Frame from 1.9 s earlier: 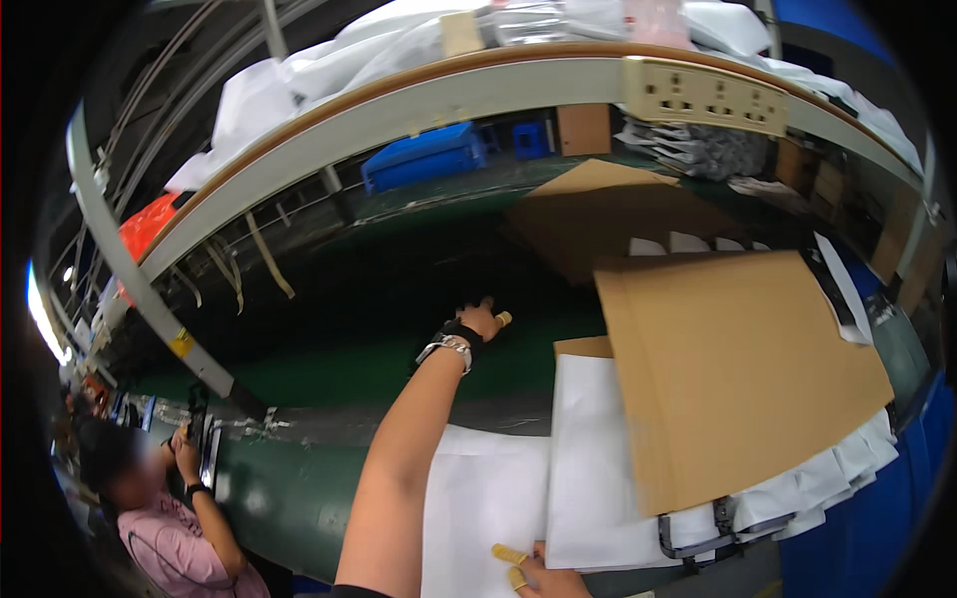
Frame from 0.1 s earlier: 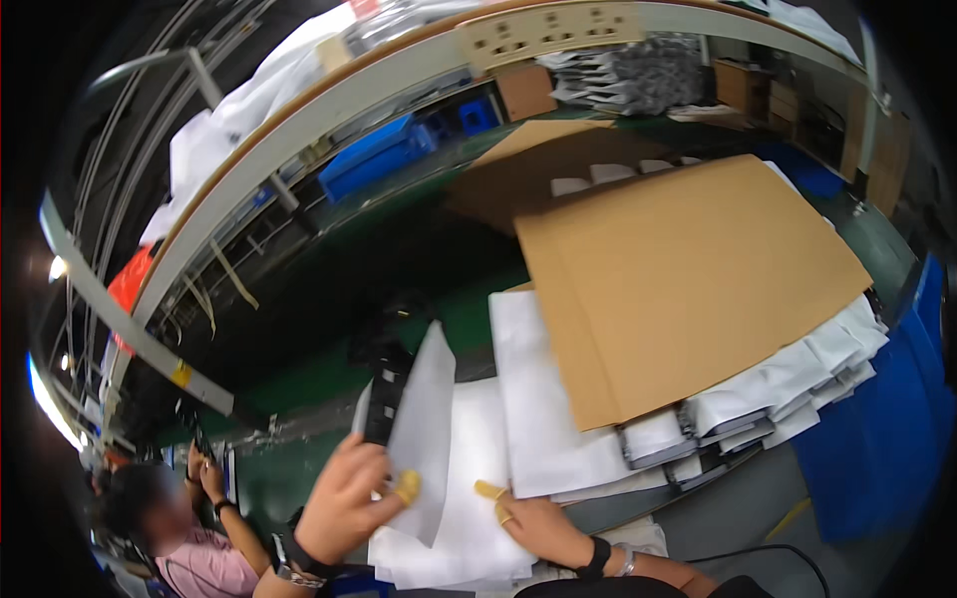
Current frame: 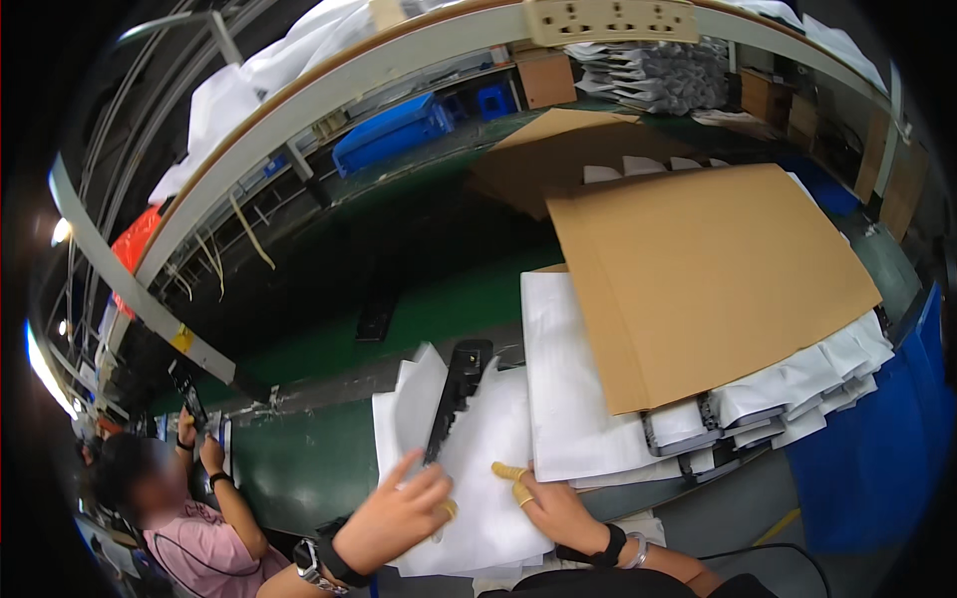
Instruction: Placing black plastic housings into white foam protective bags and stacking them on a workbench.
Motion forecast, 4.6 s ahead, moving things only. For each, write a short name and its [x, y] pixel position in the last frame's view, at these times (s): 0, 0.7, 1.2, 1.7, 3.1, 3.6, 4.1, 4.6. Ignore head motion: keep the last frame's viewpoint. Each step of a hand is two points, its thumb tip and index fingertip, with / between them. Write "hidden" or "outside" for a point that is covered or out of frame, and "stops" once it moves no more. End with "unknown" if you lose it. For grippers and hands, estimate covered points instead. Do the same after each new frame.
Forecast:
black plastic housing: [456, 398] [456, 421] [427, 413] [349, 405] [306, 399] [349, 311] hidden hidden
white foam bag: [422, 407] [395, 429] [417, 471] stops
left hand: [431, 518]/[452, 508] [469, 520]/[474, 482] [448, 480]/[419, 450] [351, 453]/[348, 411] [292, 402]/[366, 356] [360, 327]/[372, 309] [449, 258]/[445, 257] [567, 296]/[561, 283]
right hand: [517, 495]/[514, 483] [509, 497]/[522, 473] [520, 505]/[528, 482] [520, 504]/[528, 486] [533, 497]/[540, 480] [535, 500]/[537, 471] [510, 499]/[511, 472] [496, 499]/[496, 475]

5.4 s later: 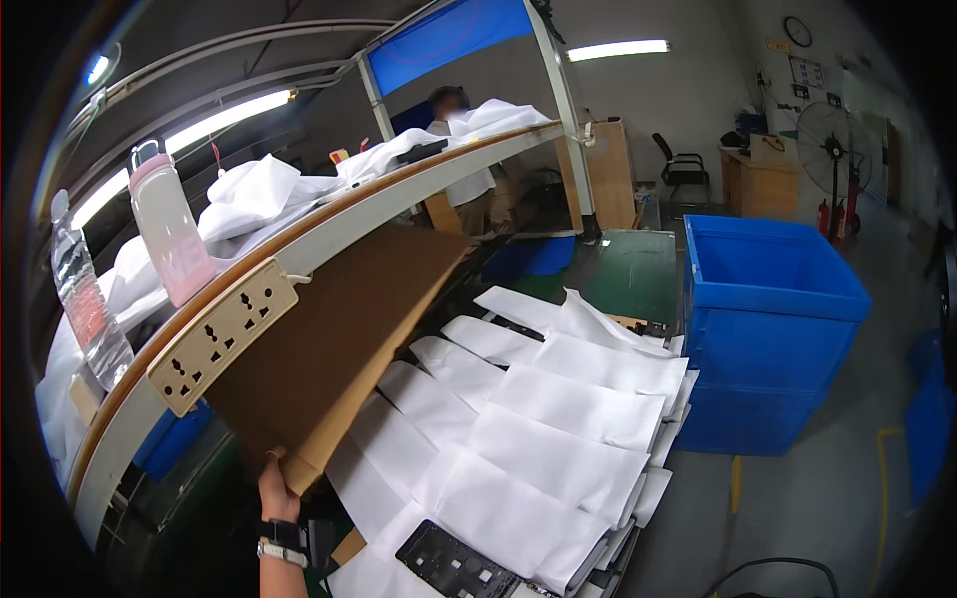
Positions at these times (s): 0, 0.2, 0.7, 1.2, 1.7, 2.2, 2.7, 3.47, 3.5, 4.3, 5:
black plastic housing: [461, 571] [461, 571] [461, 571] [461, 571] outside outside outside outside outside outside hidden
brown cardboard sheet: [341, 347] [302, 360] [293, 420] stops
white foam bag: [386, 568] [386, 568] [386, 568] outside outside outside outside stops
left hand: [271, 451]/[277, 442] [268, 427]/[269, 423] [351, 578]/[333, 544] [426, 548]/[376, 522] [359, 573]/[345, 554] outside outside outside outside unknown

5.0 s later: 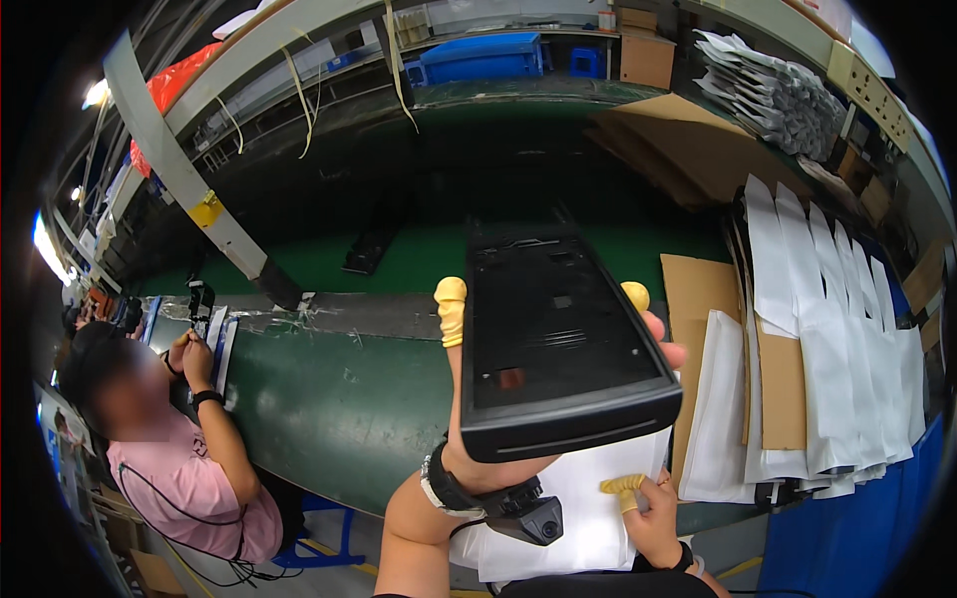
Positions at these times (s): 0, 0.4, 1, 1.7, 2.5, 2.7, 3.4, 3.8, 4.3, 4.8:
black plastic housing: [556, 336] [542, 338] [527, 225] [472, 263] stops
black plastic housing: hidden hidden hidden hidden [587, 362] [643, 451] [625, 451] [625, 451] [575, 439] [570, 440]
white foam bag: [767, 257] [767, 257] [767, 257] [764, 257] [623, 351] [652, 440] [594, 440] [512, 418] stops
left hand: [422, 311]/[614, 281] [416, 311]/[602, 271] [529, 234]/[487, 231] [749, 253]/[718, 219] [579, 462]/[575, 396] [625, 544]/[633, 493] [564, 531]/[547, 469] [568, 519]/[531, 480] [572, 541]/[546, 500] [567, 557]/[534, 516]
right hand: [625, 498]/[612, 488] [625, 498]/[613, 488] [615, 500]/[609, 485] [597, 501]/[587, 493] [599, 504]/[598, 485] [600, 512]/[605, 485] [605, 501]/[616, 482] [612, 497]/[621, 480] [618, 499]/[624, 480] [621, 497]/[624, 478]

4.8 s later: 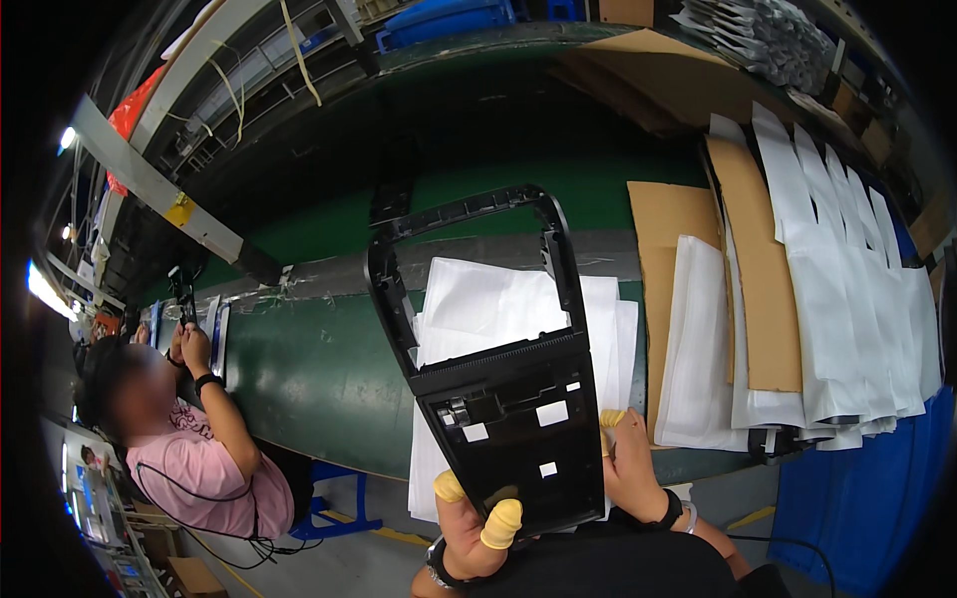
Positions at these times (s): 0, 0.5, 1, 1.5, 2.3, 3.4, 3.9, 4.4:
black plastic housing: [496, 374] [532, 401] [543, 411] [540, 409] [543, 399] [540, 405] [478, 385] [481, 389]
left hand: [511, 504]/[472, 458] [519, 464]/[511, 443] [524, 469]/[514, 451] [523, 468]/[513, 450] [515, 477]/[509, 445] [512, 478]/[506, 446] [461, 442]/[465, 411] [478, 510]/[442, 455]
right hand: [598, 441]/[600, 421] [613, 431]/[619, 389] [575, 437]/[561, 399] [588, 429]/[569, 392] [592, 440]/[594, 377] [586, 443]/[591, 390] [578, 448]/[598, 376] [568, 457]/[566, 426]

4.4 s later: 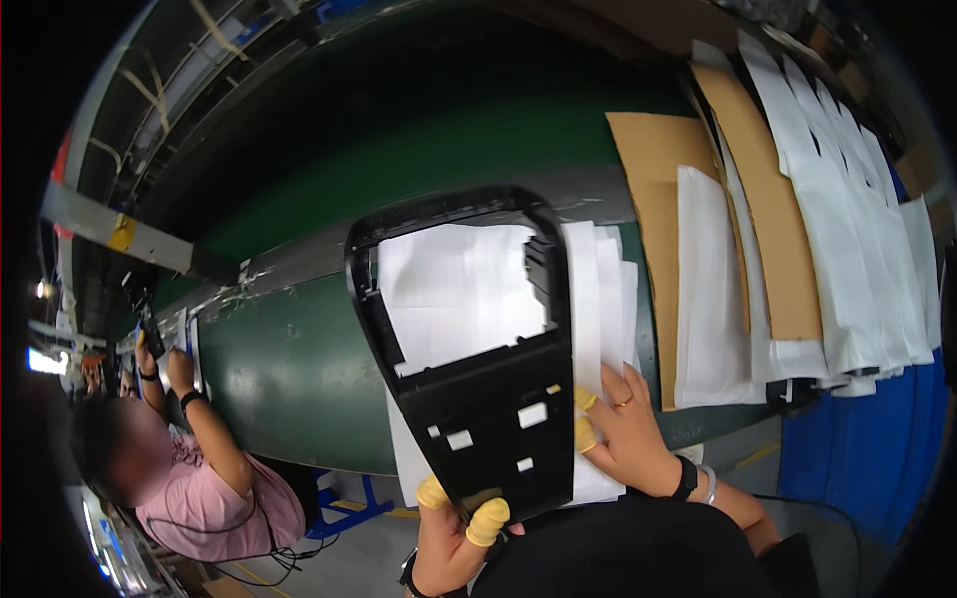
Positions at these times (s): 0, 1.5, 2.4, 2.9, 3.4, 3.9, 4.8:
black plastic housing: [471, 366] [566, 312] [300, 353] [293, 358] stops
white foam bag: [840, 277] [840, 277] [840, 277] [840, 277] [828, 280] [788, 285] [547, 370]
left hand: [490, 508]/[439, 451] [486, 380]/[540, 312] [341, 351]/[312, 307] [802, 283]/[805, 232] [804, 286]/[824, 260] [773, 282]/[790, 248] [535, 466]/[523, 391]

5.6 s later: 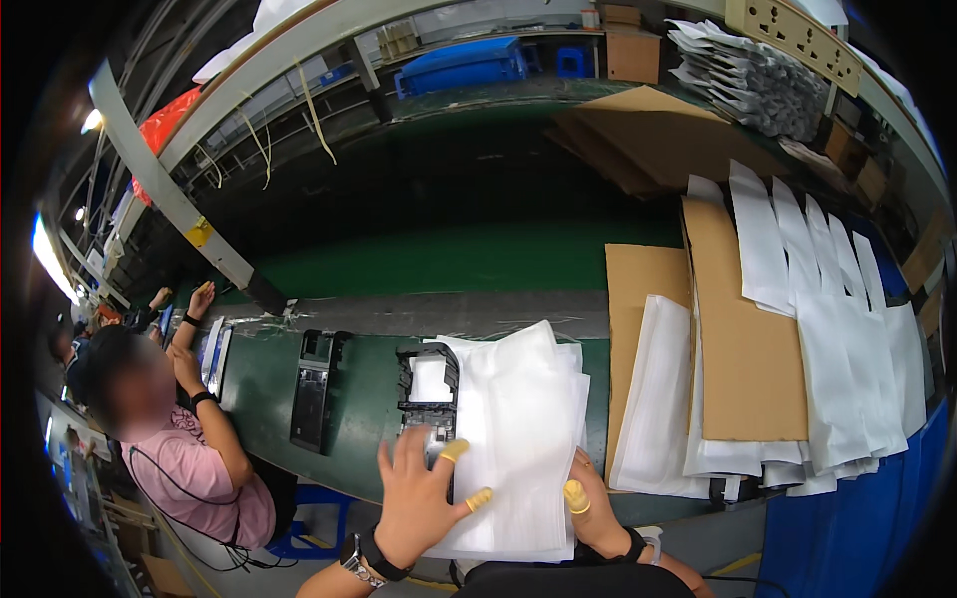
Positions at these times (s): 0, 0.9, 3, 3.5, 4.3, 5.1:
black plastic housing: [428, 407] [385, 415] hidden [431, 241] stops
black plastic housing: hidden hidden hidden hidden [494, 401] [471, 392]
white foam bag: [758, 239] [758, 239] [758, 239] [714, 222] [453, 419] [540, 402]
left hand: [487, 493]/[457, 446] [302, 516]/[427, 447] [601, 216]/[593, 185] [667, 243]/[647, 212] [525, 512]/[532, 472] [494, 469]/[417, 392]
right hand: [561, 487]/[544, 456] [556, 487]/[554, 460] [529, 486]/[519, 461] [531, 484]/[517, 467] [562, 478]/[554, 462] [538, 489]/[547, 467]

